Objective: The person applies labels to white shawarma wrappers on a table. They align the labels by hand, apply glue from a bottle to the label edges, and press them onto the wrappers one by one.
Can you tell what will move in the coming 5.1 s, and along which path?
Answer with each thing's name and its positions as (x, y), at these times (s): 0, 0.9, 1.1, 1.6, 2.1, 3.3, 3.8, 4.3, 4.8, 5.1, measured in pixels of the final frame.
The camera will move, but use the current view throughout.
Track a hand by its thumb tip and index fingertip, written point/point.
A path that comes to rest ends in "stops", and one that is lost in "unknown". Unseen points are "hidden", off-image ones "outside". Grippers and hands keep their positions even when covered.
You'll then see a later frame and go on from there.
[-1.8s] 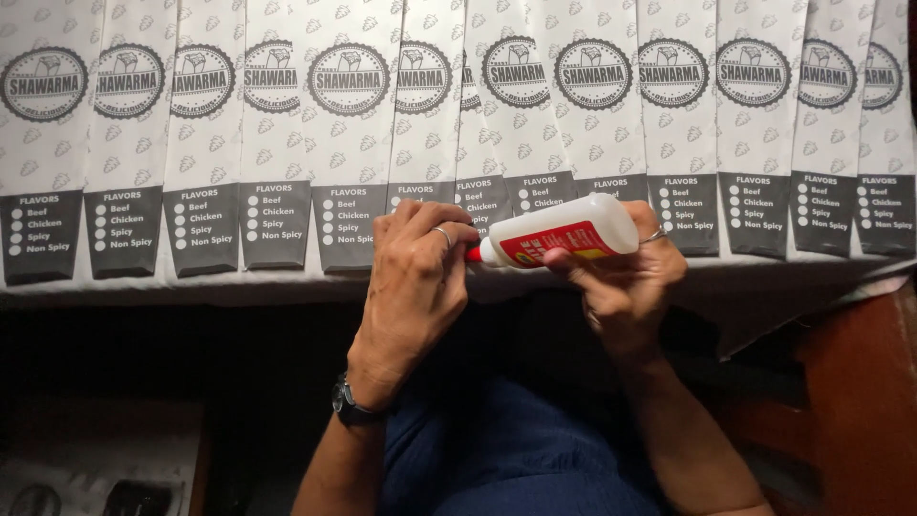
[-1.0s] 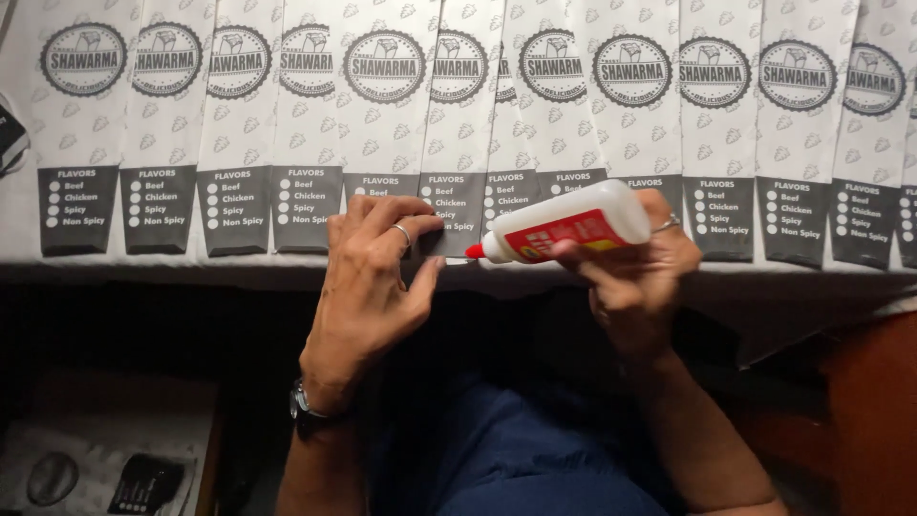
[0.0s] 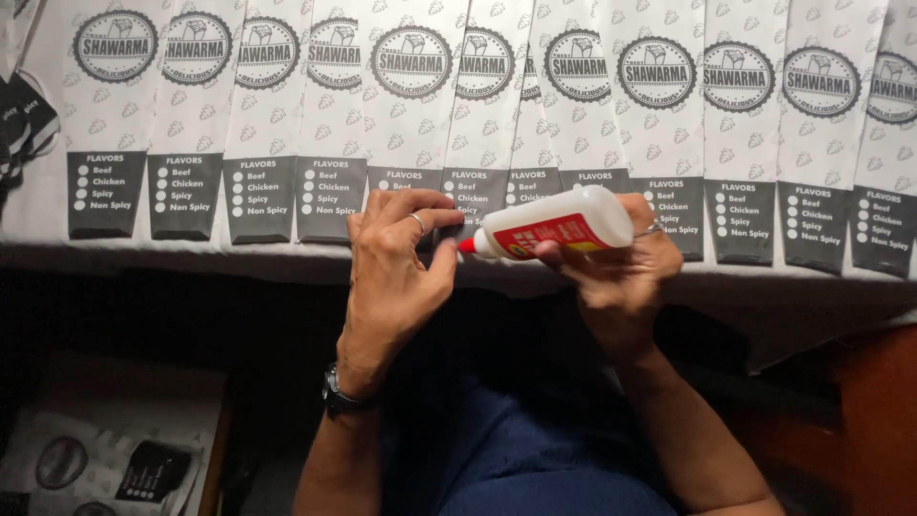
white glue bottle with red label and nozzle: (553, 229) (521, 221) (477, 220) (527, 213) (485, 217) (403, 188) (385, 193) (432, 190) (299, 189) (303, 183)
left hand: (447, 239)/(463, 224) (392, 244)/(390, 225) (383, 263)/(388, 226) (395, 240)/(391, 224) (361, 230)/(394, 219) (321, 240)/(311, 215) (307, 227)/(316, 215) (263, 218)/(278, 197) (256, 251)/(250, 213) (263, 242)/(249, 215)
right hand: (542, 247)/(585, 217) (513, 240)/(552, 218) (462, 240)/(504, 208) (518, 230)/(563, 202) (473, 234)/(514, 212) (390, 213)/(423, 181) (377, 212)/(411, 182) (421, 204)/(468, 194) (289, 211)/(332, 197) (291, 206)/(332, 174)

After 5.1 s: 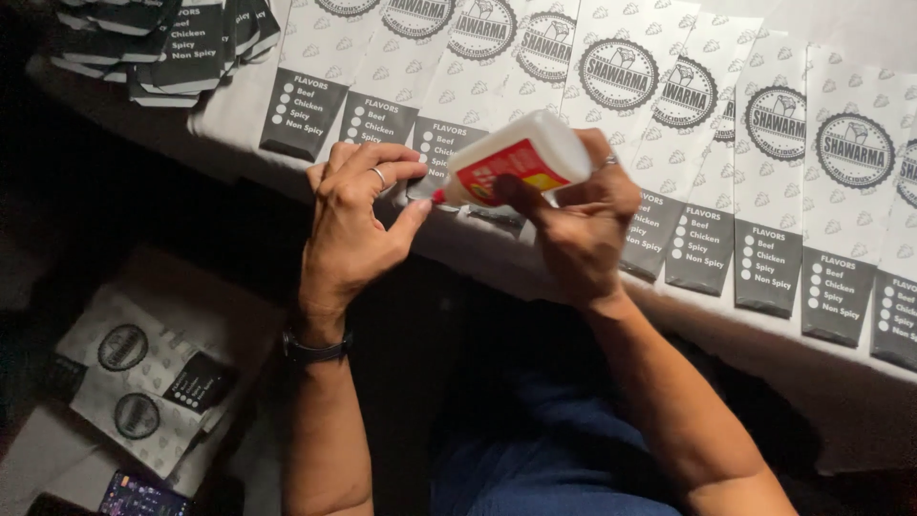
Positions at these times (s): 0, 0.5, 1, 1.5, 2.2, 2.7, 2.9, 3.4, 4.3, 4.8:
white glue bottle with red label and nozzle: (512, 162) (510, 167) (554, 172) (442, 140) (454, 125) (424, 133) (452, 139) (413, 127) (310, 93) (356, 101)
left hand: (426, 205)/(427, 176) (421, 190)/(430, 176) (390, 173)/(424, 170) (351, 181)/(354, 156) (351, 171)/(350, 160) (334, 165)/(354, 157) (320, 161)/(352, 157) (310, 157)/(351, 156) (267, 160)/(272, 132) (274, 153)/(273, 132)
right hand: (497, 181)/(536, 161) (496, 182)/(530, 173) (542, 188)/(581, 179) (432, 162)/(465, 130) (440, 143)/(478, 113) (413, 152)/(445, 124) (440, 159)/(478, 127) (402, 150)/(437, 115) (302, 116)/(324, 64) (345, 120)/(374, 77)

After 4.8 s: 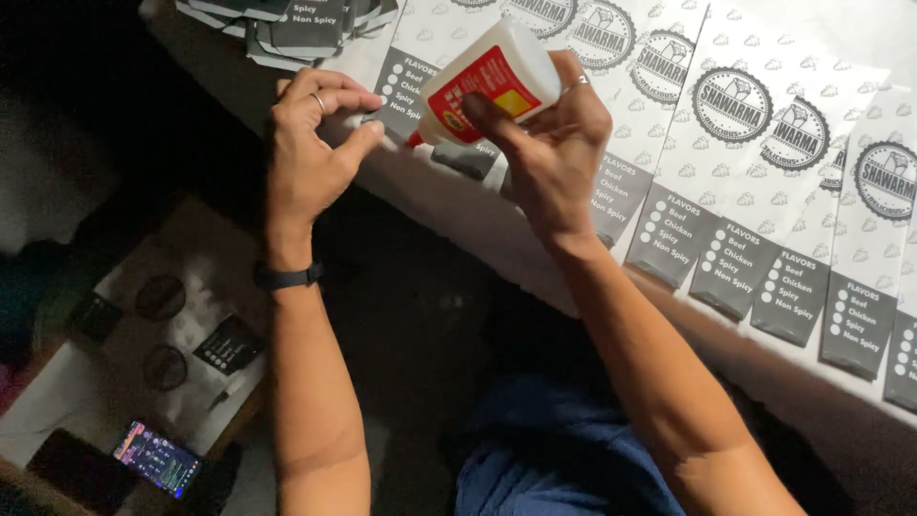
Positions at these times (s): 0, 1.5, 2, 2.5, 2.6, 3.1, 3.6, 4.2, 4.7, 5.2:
white glue bottle with red label and nozzle: (484, 89) (856, 171) outside hidden hidden hidden outside stops
left hand: (375, 127)/(380, 107) (250, 182)/(256, 187) (402, 182)/(394, 172) (813, 463)/(833, 455) (777, 443)/(783, 428) (655, 400)/(668, 395) (616, 405)/(644, 407) outside outside outside
right hand: (474, 106)/(508, 67) (860, 155)/(817, 148) outside unknown

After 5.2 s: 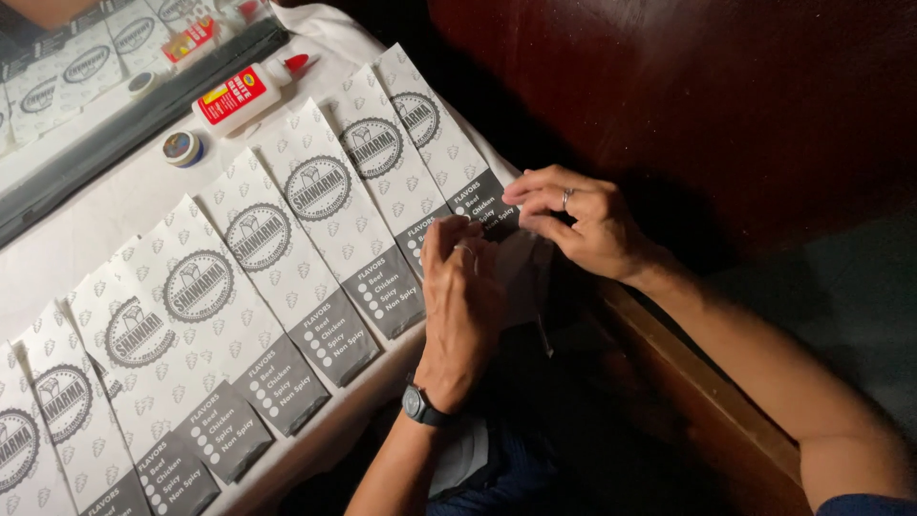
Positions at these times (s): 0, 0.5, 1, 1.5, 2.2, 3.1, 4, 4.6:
left hand: (492, 244)/(487, 252) (485, 245)/(468, 236) (494, 247)/(476, 231) (490, 253)/(480, 235) (518, 265)/(501, 239) (451, 290)/(445, 290) (437, 284)/(419, 274) (442, 285)/(427, 272)
right hand: (511, 218)/(517, 221) (500, 209)/(513, 190) (504, 203)/(509, 198) (502, 204)/(506, 193) (515, 206)/(500, 201) (474, 273)/(466, 270) (456, 254)/(462, 245) (440, 258)/(454, 245)

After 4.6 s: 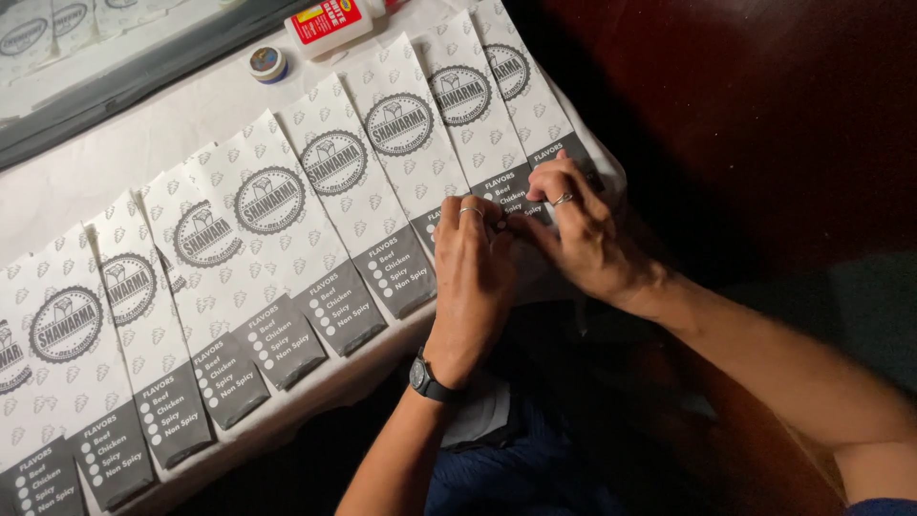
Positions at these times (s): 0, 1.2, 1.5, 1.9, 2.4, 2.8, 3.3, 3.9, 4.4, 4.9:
left hand: (507, 239)/(497, 224) (461, 274)/(456, 280) (458, 266)/(444, 275) (447, 267)/(442, 262) (467, 269)/(452, 262) (458, 267)/(456, 257) (386, 328)/(385, 307) (398, 303)/(395, 308) (387, 304)/(376, 297) (396, 296)/(388, 299)
right hand: (514, 211)/(531, 200) (485, 257)/(486, 259) (478, 253)/(498, 252) (472, 241)/(477, 235) (470, 243)/(460, 241) (463, 239)/(457, 239) (414, 312)/(399, 296) (418, 289)/(429, 292) (407, 282)/(415, 270) (414, 276)/(410, 273)

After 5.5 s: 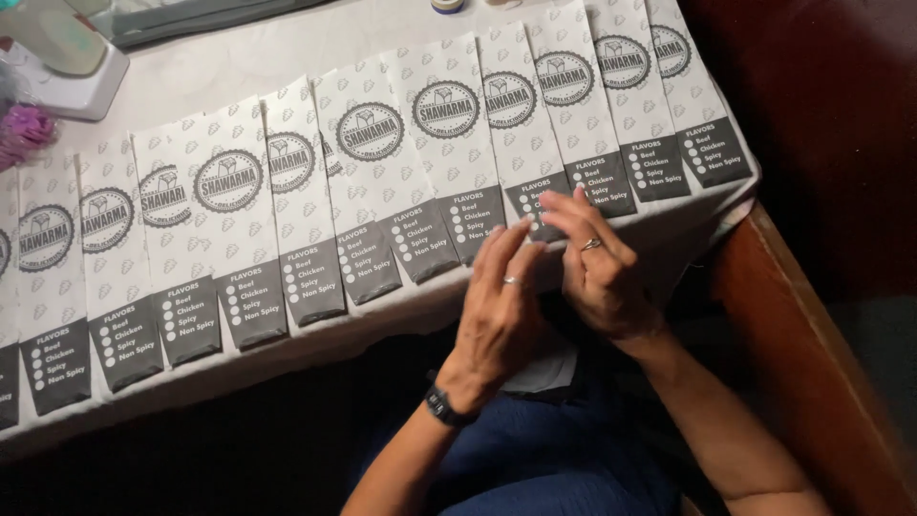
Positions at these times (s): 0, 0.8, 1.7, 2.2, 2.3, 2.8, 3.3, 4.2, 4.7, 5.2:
left hand: (526, 262)/(535, 240) (492, 261)/(483, 261) (497, 241)/(477, 236) (478, 248)/(483, 230) (477, 254)/(485, 234) (424, 280)/(409, 255) (426, 288)/(420, 283) (416, 274)/(411, 275) (419, 264)/(403, 256) (413, 275)/(416, 257)
right hand: (573, 221)/(540, 214) (514, 250)/(515, 248) (510, 229)/(511, 224) (512, 228)/(509, 222) (522, 225)/(505, 225) (442, 276)/(435, 255) (452, 276)/(451, 271) (436, 262)/(447, 247) (454, 252)/(451, 250) (456, 252)/(435, 258)

